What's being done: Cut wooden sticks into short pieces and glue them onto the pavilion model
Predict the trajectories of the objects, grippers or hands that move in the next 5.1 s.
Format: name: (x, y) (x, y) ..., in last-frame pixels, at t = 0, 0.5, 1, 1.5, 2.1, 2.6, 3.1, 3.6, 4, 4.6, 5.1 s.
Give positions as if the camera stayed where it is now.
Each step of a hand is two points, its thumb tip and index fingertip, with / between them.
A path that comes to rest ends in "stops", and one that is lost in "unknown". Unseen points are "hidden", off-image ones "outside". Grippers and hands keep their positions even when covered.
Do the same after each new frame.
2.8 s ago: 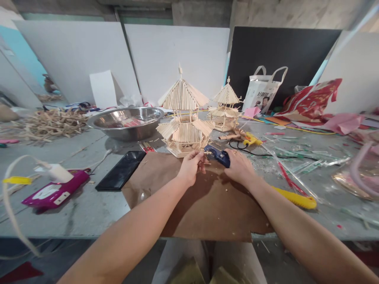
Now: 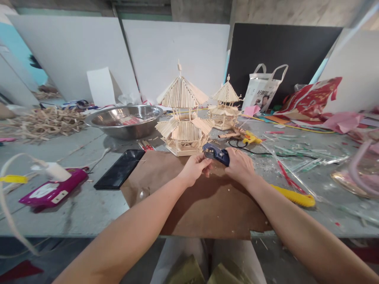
blue-handled cutters: (220, 155) (220, 156) (220, 156) (220, 156) (219, 157) (219, 157) (220, 158) (229, 149) (231, 147) (231, 148) (228, 151)
short wooden stick piece: hidden hidden hidden hidden hidden hidden hidden (213, 160) (213, 172) stops
left hand: (214, 159)/(211, 164) (214, 159)/(212, 164) (214, 159)/(211, 164) (214, 159)/(210, 164) (214, 160)/(211, 164) (213, 159)/(210, 163) (214, 159)/(210, 163) (213, 164)/(210, 170) (211, 169)/(208, 171) (206, 164)/(206, 162) (207, 160)/(206, 162)
right hand: (228, 165)/(225, 154) (229, 163)/(225, 151) (229, 163)/(226, 153) (228, 165)/(225, 155) (226, 166)/(226, 158) (225, 166)/(226, 159) (225, 166)/(225, 160) (232, 158)/(232, 146) (231, 153)/(235, 142) (228, 153)/(233, 143) (227, 158)/(229, 145)

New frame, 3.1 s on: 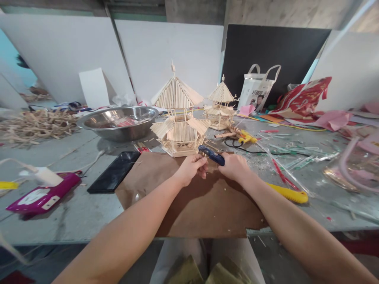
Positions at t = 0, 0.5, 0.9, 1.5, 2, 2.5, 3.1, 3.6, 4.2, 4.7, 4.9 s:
blue-handled cutters: (216, 158) (225, 149) (227, 147) (226, 148) (223, 151) (218, 155) (217, 157) stops
short wooden stick piece: hidden (209, 160) (209, 172) stops
left hand: (210, 159)/(206, 164) (209, 165)/(207, 170) (207, 169)/(204, 171) (203, 164)/(203, 163) (203, 161)/(202, 162) (206, 158)/(209, 158) (206, 159)/(208, 161) stops
right hand: (221, 166)/(222, 160) (228, 158)/(228, 146) (227, 153)/(231, 142) (224, 153)/(228, 143) (223, 158)/(224, 145) (223, 163)/(220, 148) (221, 164)/(220, 154) (220, 164)/(220, 156) stops

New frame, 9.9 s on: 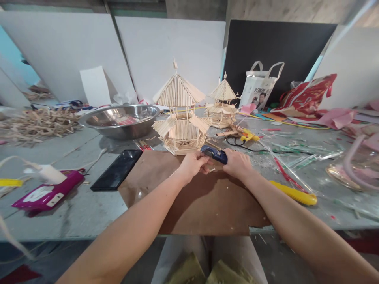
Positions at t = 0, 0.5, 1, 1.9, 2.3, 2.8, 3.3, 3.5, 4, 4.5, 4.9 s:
blue-handled cutters: (219, 155) (227, 145) (224, 151) (227, 148) (227, 148) (227, 148) (219, 158) (219, 159) (219, 158) (221, 154) (220, 154)
short wooden stick piece: hidden (210, 158) (210, 168) stops
left hand: (211, 158)/(210, 159) (210, 161)/(209, 162) (207, 168)/(209, 169) (185, 155)/(186, 157) (200, 161)/(203, 159) (203, 160)/(203, 161) (214, 163)/(212, 169) (213, 165)/(211, 169) (215, 166)/(212, 169) (209, 154)/(208, 159) (209, 154)/(206, 159)
right hand: (225, 164)/(223, 156) (234, 152)/(232, 135) (234, 153)/(225, 141) (232, 155)/(230, 138) (231, 156)/(228, 139) (230, 155)/(229, 138) (214, 167)/(215, 147) (214, 167)/(214, 148) (213, 167)/(215, 146) (226, 162)/(220, 147) (224, 162)/(220, 149)

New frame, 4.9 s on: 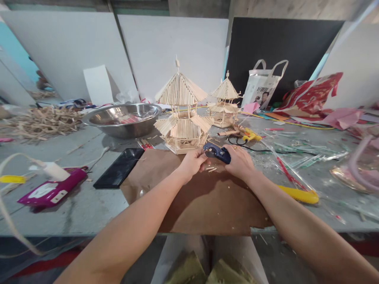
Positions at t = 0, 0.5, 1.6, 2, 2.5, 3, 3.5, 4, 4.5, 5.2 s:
right hand: (226, 161)/(222, 148) (225, 162)/(222, 149) (225, 162)/(223, 153) (222, 162)/(221, 152) (222, 162)/(222, 152) (222, 162)/(222, 151) (222, 161)/(223, 151) (223, 161)/(224, 153) (226, 164)/(224, 154) (224, 164)/(225, 156)

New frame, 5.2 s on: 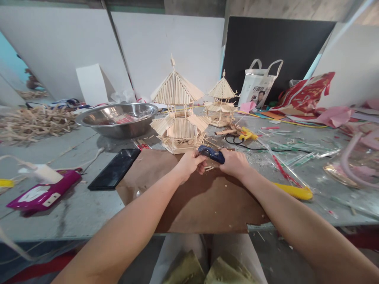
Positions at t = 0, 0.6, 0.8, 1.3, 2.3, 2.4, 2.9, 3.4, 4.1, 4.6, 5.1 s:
blue-handled cutters: (216, 155) (216, 155) (217, 155) (226, 145) stops
short wooden stick piece: hidden hidden hidden (208, 155) (205, 165) stops
left hand: (206, 158)/(205, 161) (207, 158)/(206, 162) (207, 158)/(207, 163) (208, 159)/(206, 162) (199, 159)/(204, 156) (200, 159)/(205, 156) (201, 158)/(203, 158) (202, 159)/(200, 160) (198, 162)/(203, 160) (199, 160)/(203, 160) (202, 164)/(205, 164)
right hand: (221, 163)/(221, 156) (220, 163)/(221, 155) (221, 162)/(221, 154) (231, 153)/(230, 138) stops

